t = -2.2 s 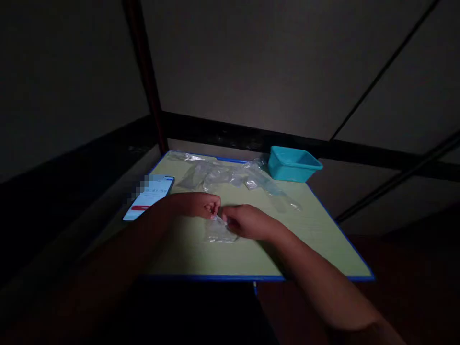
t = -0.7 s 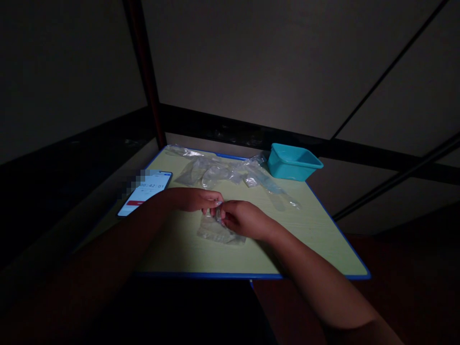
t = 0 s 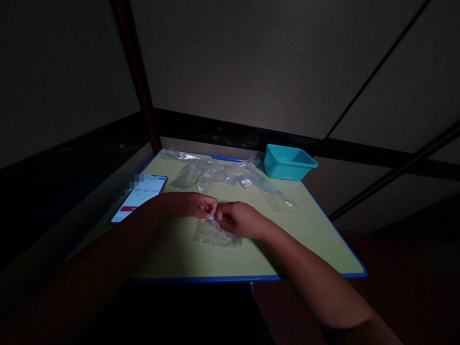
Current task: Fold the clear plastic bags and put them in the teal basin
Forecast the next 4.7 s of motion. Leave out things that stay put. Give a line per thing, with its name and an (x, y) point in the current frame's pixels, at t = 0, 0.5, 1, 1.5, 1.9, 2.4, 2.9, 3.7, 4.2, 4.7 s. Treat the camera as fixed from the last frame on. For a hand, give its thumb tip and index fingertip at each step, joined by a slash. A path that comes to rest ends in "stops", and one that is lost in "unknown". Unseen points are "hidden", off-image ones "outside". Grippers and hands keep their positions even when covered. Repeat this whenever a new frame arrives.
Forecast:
clear plastic bag: (216, 232) (216, 230) (213, 232) (213, 232) (212, 233) (212, 233) (211, 233) (211, 233) (207, 234) (216, 238)
left hand: (210, 219)/(209, 217) (210, 218)/(209, 215) (212, 218)/(209, 214) (211, 216)/(209, 214) (210, 216)/(207, 214) (213, 213)/(207, 212) (217, 215)/(206, 212) (214, 214)/(214, 211) (210, 222)/(213, 215) (227, 206)/(230, 193)
right hand: (222, 224)/(221, 224) (227, 242)/(229, 235) (221, 237)/(225, 233) (215, 233)/(225, 236) (216, 234)/(225, 234) (219, 231)/(227, 234) (220, 231)/(225, 230) (220, 229)/(213, 212) (221, 239)/(215, 237) (235, 211)/(236, 212)

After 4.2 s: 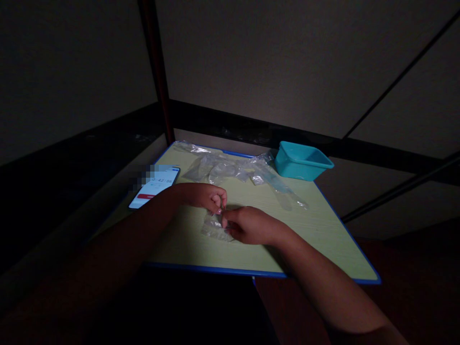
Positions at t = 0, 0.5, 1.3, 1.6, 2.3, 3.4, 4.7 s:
clear plastic bag: (217, 226) (226, 230) (237, 217) (240, 206) (240, 209) (239, 207) (237, 206)
left hand: (220, 215)/(224, 208) (239, 201)/(242, 188) (235, 223)/(242, 186) (230, 206)/(232, 183) (230, 208)/(233, 184) (230, 198)/(239, 187) (229, 193)/(244, 180)
right hand: (231, 232)/(225, 229) (245, 205)/(246, 207) (250, 220)/(250, 216) (250, 198)/(250, 197) (239, 195)/(242, 198) (245, 209)/(247, 210) (242, 225)/(246, 225)

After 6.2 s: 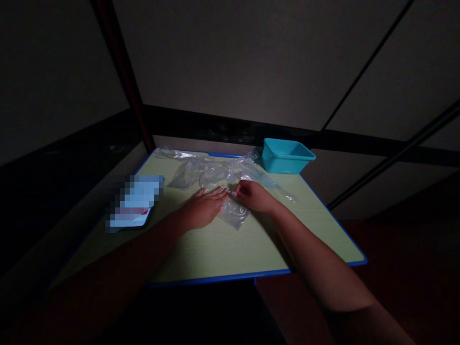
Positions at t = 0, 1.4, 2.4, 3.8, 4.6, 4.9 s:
left hand: (221, 207)/(230, 197) (216, 203)/(225, 191) (222, 208)/(230, 190) (228, 209)/(221, 211) (227, 219)/(226, 210) (226, 220)/(223, 211)
right hand: (234, 196)/(238, 197) (236, 217)/(225, 221) (232, 220)/(225, 217) (235, 208)/(237, 210) (235, 207)/(227, 200) (235, 205)/(228, 200)

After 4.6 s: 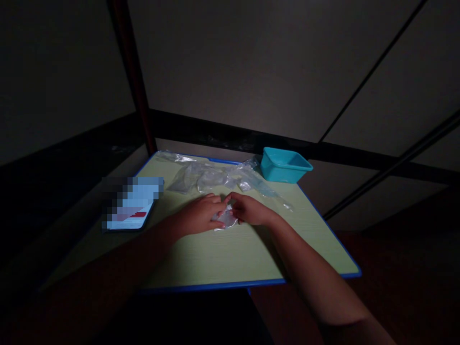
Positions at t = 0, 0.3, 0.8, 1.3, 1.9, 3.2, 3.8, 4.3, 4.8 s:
clear plastic bag: (227, 218) (225, 216) (219, 217) (221, 217) (224, 218) (218, 221) (223, 220) (221, 221) (227, 220)
left hand: (224, 225)/(224, 216) (224, 226)/(221, 216) (224, 227)/(219, 216) (223, 233)/(217, 214) (225, 234)/(220, 210) (207, 177)/(226, 182) (211, 179)/(230, 188) (218, 208)/(227, 211) (219, 216)/(229, 210)
right hand: (233, 213)/(226, 205) (233, 211)/(227, 205) (222, 204)/(220, 211) (227, 201)/(224, 208) (232, 198)/(226, 196) (220, 213)/(217, 222) (229, 205)/(229, 218) (229, 228)/(226, 228) (240, 221)/(239, 229)

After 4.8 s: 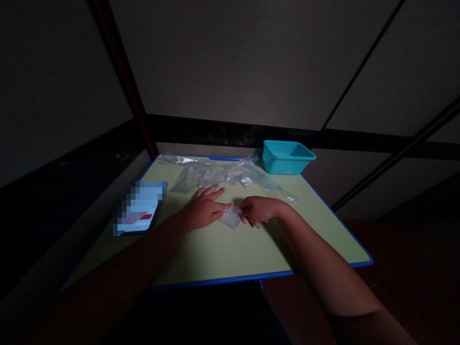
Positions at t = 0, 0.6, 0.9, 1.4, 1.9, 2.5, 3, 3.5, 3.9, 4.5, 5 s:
clear plastic bag: (231, 217) (232, 213) (233, 215) (231, 213) (230, 215) (230, 216) (230, 219) (231, 220) (231, 218) (229, 214) (226, 200)
right hand: (243, 216)/(243, 224) (246, 214)/(245, 217) (240, 217)/(237, 220) (242, 220)/(238, 227) (247, 223)/(243, 229) (236, 215)/(246, 206) (235, 223)/(243, 207) (234, 209)/(239, 202) (229, 207)/(239, 210) (232, 205)/(228, 197) (227, 196)/(232, 186)

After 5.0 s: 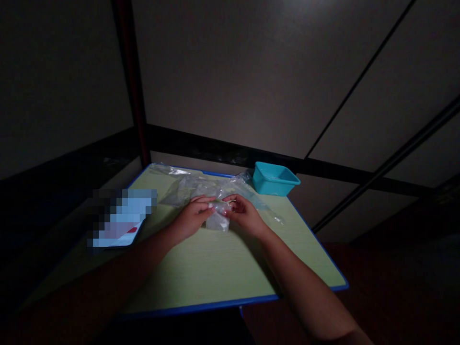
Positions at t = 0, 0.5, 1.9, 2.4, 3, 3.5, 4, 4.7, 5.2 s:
clear plastic bag: (218, 217) (219, 205) (277, 172) (275, 176) (274, 178) (273, 177) (274, 177) stops
clear plastic bag: (206, 190) (206, 190) (206, 190) (206, 190) (206, 190) (206, 190) (206, 194) (213, 194) (211, 216)
left hand: (216, 208)/(218, 213) (213, 203)/(215, 212) (204, 209)/(203, 196) (204, 211)/(203, 198) (204, 212)/(203, 201) (204, 211)/(202, 200) (206, 211)/(205, 204) (209, 195)/(210, 201) (211, 200)/(206, 200)
right hand: (221, 213)/(225, 204) (219, 215)/(221, 211) (281, 170)/(281, 171) (276, 167)/(278, 165) (276, 179)/(279, 174) (271, 171)/(272, 170) (267, 162)/(267, 162) (235, 188)/(238, 200) (227, 202)/(230, 211)

